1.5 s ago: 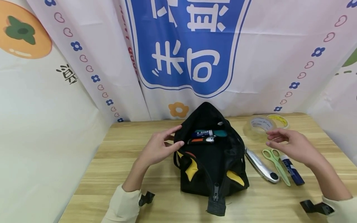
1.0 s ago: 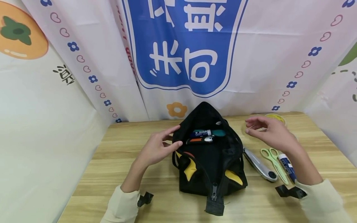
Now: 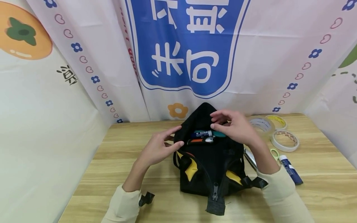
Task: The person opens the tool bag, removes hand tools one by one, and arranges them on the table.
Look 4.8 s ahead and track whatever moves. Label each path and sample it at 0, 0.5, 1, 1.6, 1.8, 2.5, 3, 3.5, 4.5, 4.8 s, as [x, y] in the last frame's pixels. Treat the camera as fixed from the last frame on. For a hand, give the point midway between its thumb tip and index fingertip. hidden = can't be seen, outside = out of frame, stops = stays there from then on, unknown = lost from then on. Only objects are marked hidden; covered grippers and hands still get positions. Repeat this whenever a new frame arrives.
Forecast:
blue glue stick with white base: [202, 134] [202, 134] [202, 134] [196, 135] [196, 135] [197, 138] [201, 134] [218, 132] [261, 136] [273, 137]
right hand: [206, 121] [197, 127] [193, 129] [191, 130] [191, 132] [192, 137] [195, 133] [211, 130] [252, 134] [265, 135]

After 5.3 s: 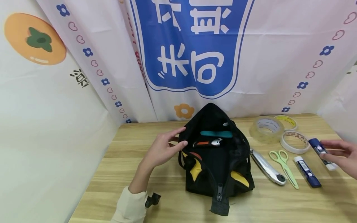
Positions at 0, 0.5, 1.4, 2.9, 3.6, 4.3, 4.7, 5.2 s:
blue glue stick with white base: [299, 154] [316, 168] [305, 170] hidden hidden hidden hidden [304, 168]
blue glue stick with white end: [307, 172] [307, 172] [298, 172] [299, 168] stops

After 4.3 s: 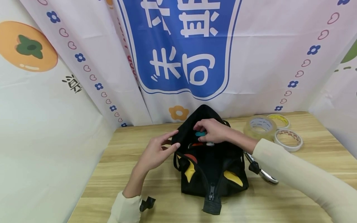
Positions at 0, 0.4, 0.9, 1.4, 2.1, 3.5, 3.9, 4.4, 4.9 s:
orange and black utility knife: [202, 144] [202, 144] [197, 145] [196, 144] [214, 132] [304, 152] [317, 166] [319, 174] [314, 174]
right hand: [191, 134] [190, 138] [191, 143] [192, 145] [207, 133] [293, 147] [304, 157] [307, 164] [302, 163]

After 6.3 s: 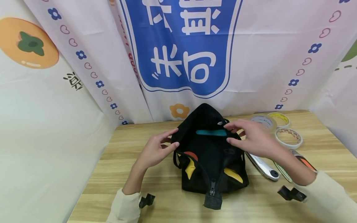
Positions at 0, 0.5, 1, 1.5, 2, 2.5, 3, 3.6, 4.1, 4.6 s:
red tape roll: [191, 155] [191, 155] [191, 155] [191, 155] [191, 154] [193, 154] [195, 155] [198, 147] [212, 141] [241, 140]
right hand: [221, 134] [201, 136] [188, 148] [187, 152] [187, 153] [189, 153] [190, 153] [193, 142] [206, 134] [236, 133]

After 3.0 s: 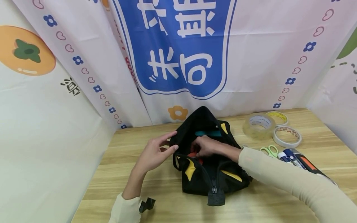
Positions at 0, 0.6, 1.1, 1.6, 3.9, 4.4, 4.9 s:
red tape roll: [195, 156] [197, 149] [210, 142] [239, 140] hidden [293, 128] [293, 128]
right hand: [190, 154] [191, 143] [205, 135] [235, 134] unknown

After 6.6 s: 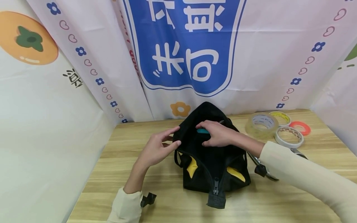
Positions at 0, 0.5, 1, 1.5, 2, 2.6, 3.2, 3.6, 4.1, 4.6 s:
teal utility knife: [205, 131] [205, 131] [204, 131] [203, 136] [200, 144] [196, 141] [204, 142] [217, 139] [254, 143] [292, 151]
right hand: [194, 135] [196, 134] [195, 134] [196, 135] [195, 139] [189, 140] [187, 129] [196, 122] [231, 126] [264, 133]

